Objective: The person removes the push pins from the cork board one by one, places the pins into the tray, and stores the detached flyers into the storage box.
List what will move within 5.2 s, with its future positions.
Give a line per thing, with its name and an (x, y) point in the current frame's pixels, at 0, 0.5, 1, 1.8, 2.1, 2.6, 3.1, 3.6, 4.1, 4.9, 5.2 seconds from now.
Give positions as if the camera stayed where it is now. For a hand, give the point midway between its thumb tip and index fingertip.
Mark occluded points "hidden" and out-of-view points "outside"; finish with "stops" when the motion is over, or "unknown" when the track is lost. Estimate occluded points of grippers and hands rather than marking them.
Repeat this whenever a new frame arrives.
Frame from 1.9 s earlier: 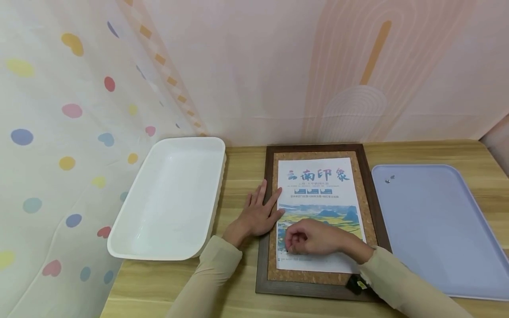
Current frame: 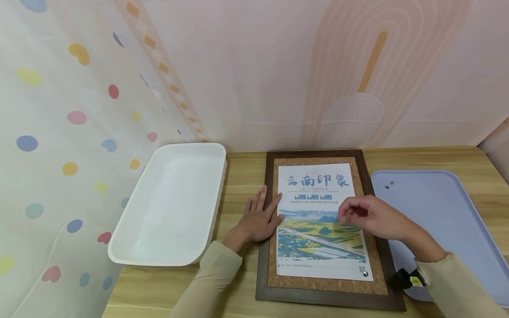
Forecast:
silver push pin: (337, 221) (353, 210) (370, 195) (397, 185) (397, 185) (394, 186) stops
right hand: (328, 219) (343, 208) (359, 195) (383, 186) (384, 185) (382, 185) (381, 185) (381, 185) (380, 185) (367, 208) (357, 222)

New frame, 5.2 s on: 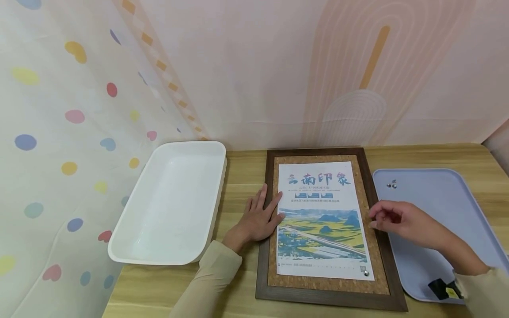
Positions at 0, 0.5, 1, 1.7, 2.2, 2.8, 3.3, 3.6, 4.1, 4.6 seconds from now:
right hand: (358, 222) (351, 251) (352, 266) (351, 270) (351, 271) (352, 273) (352, 272) (352, 272) (353, 272) (357, 272)

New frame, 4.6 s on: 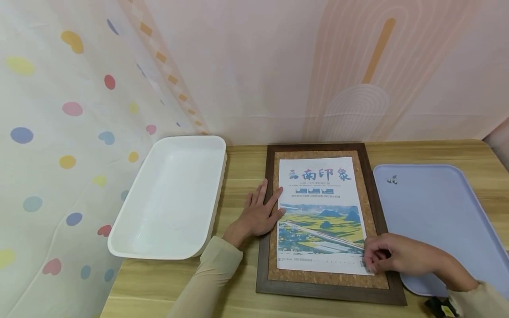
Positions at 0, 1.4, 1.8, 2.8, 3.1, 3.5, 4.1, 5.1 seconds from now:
silver push pin: hidden (362, 241) (364, 237) (372, 221) (378, 212) (392, 197) (405, 182) (400, 180)
right hand: (357, 267) (351, 243) (352, 236) (360, 219) (366, 211) (382, 197) (394, 181) (388, 179)

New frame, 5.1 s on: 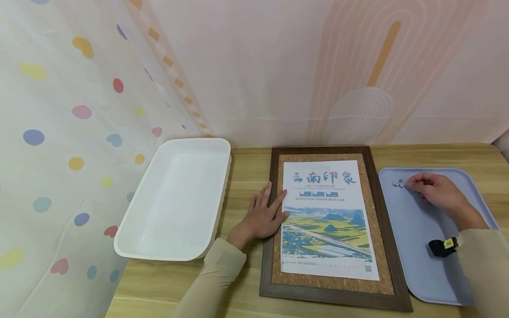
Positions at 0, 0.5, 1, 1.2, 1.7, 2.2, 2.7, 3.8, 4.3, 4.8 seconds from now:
right hand: (394, 182) (394, 183) (394, 184) (394, 184) (394, 183) (396, 180) (377, 176) (347, 177) (346, 180) unknown

